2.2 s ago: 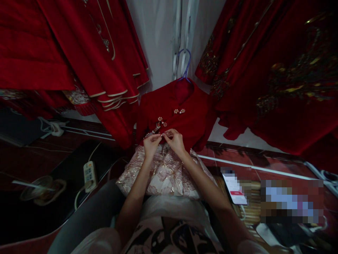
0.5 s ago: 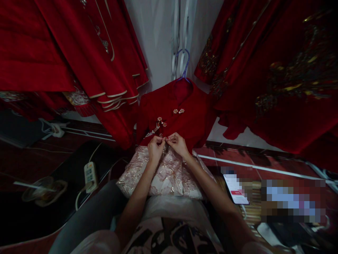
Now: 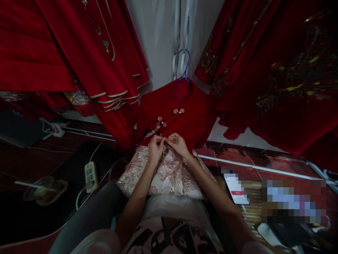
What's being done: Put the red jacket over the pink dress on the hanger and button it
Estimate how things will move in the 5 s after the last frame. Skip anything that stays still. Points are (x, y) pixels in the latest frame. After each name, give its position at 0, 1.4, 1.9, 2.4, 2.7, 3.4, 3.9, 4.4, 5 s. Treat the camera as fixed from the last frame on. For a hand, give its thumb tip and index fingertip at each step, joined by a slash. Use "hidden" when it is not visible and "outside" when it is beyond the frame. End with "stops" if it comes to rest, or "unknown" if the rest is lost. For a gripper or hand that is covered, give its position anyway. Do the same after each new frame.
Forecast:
red jacket with ornate clasps: (175, 115) (177, 117) (181, 121) (180, 119) (187, 95) (183, 98) (150, 124) stops
pink brocade dress: (166, 172) (166, 172) (166, 172) (166, 172) (166, 172) (166, 172) (173, 155) (171, 156) (172, 157)
left hand: (164, 139)/(163, 139) (167, 115)/(171, 118) (182, 112)/(181, 110) (174, 103)/(174, 99) (153, 90)/(155, 85) (147, 95)/(148, 96) (155, 92)/(157, 96) (148, 110)/(146, 112) (184, 120)/(182, 121)
right hand: (166, 141)/(169, 139) (179, 145)/(179, 142) (180, 147)/(180, 144) (178, 103)/(180, 101) (185, 104)/(203, 99) (210, 93)/(212, 98) (213, 99)/(213, 103) (218, 115)/(218, 118) (223, 103)/(221, 103)

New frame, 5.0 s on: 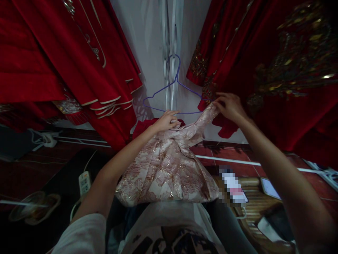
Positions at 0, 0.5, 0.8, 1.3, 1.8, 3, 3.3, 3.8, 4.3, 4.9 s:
red jacket with ornate clasps: (144, 127) (144, 127) (144, 127) (144, 127) (144, 127) (139, 132) (136, 120) (147, 119) (146, 113) (147, 115)
left hand: (179, 123)/(177, 124) (179, 123)/(178, 124) (183, 122)/(183, 123) (142, 110)/(145, 114) (146, 99)/(148, 103) (145, 122)/(142, 122) (146, 97)/(144, 97) (157, 90)/(155, 91) (157, 87)/(155, 91) (159, 88)/(156, 91)
right hand: (215, 104)/(213, 104) (224, 107)/(221, 108) (213, 96)/(211, 96) (207, 93)/(206, 96) (207, 94)/(206, 96) (205, 95)/(204, 98) (205, 94)/(205, 97) (205, 95)/(205, 97) (181, 114)/(181, 117) (175, 115)/(174, 118)

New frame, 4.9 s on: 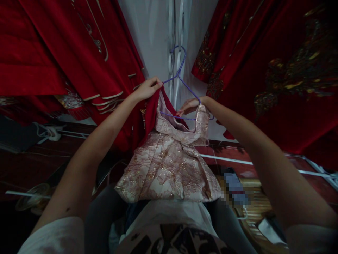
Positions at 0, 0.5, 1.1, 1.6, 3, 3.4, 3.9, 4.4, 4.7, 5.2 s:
red jacket with ornate clasps: (151, 113) (150, 113) (174, 101) (180, 104) (175, 100) (176, 100) (172, 111) (172, 112) (173, 113) (174, 115)
left hand: (163, 83)/(159, 87) (163, 83)/(160, 87) (164, 83)/(161, 85) (163, 88)/(161, 90) (148, 103)/(145, 100) (149, 103)/(146, 100) (171, 112)/(170, 108) (171, 113)/(168, 111) (172, 113)/(170, 111) (175, 113)/(173, 113)
right hand: (178, 112)/(178, 116) (176, 116)/(178, 119) (190, 93)/(192, 87) (226, 100)/(227, 94) (205, 104)/(206, 99) (203, 107)/(210, 104) (171, 109)/(173, 105) (175, 111)/(173, 105) stops

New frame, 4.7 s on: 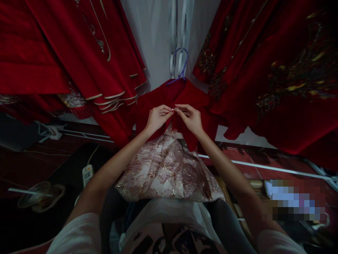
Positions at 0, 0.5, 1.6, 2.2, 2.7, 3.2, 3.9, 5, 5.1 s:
left hand: (174, 113)/(172, 111) (176, 113)/(175, 113) (180, 126)/(180, 130) (167, 113)/(167, 117) (165, 121)/(165, 123) (160, 124)/(157, 123) (155, 120)/(154, 119) (155, 124)/(156, 120) (155, 129)/(156, 123)
right hand: (178, 111)/(175, 106) (178, 110)/(175, 105) (180, 121)/(184, 118) (186, 114)/(189, 109) (167, 127)/(167, 122) (163, 127)/(164, 122) (162, 121)/(161, 119) (164, 121)/(161, 120) (168, 126)/(164, 125)

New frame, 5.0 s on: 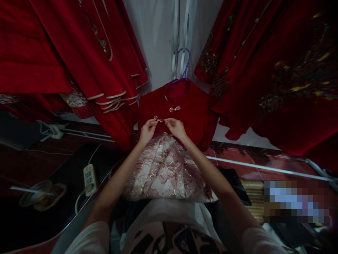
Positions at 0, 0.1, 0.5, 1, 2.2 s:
left hand: (157, 124)/(157, 120) (156, 129)/(158, 123) (151, 133)/(151, 126) (155, 133)/(152, 130) (162, 135)/(159, 133)
right hand: (165, 121)/(163, 120) (169, 126)/(166, 125) (177, 138)/(177, 133) (175, 136)/(178, 136) (163, 133)/(162, 131)

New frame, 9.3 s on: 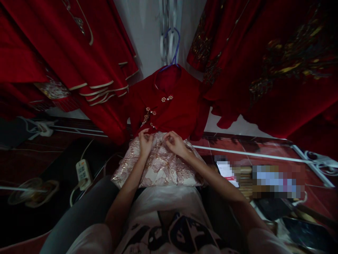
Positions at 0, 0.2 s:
left hand: (150, 134)/(148, 129) (146, 124)/(141, 116)
right hand: (167, 140)/(164, 138) (161, 129)/(159, 123)

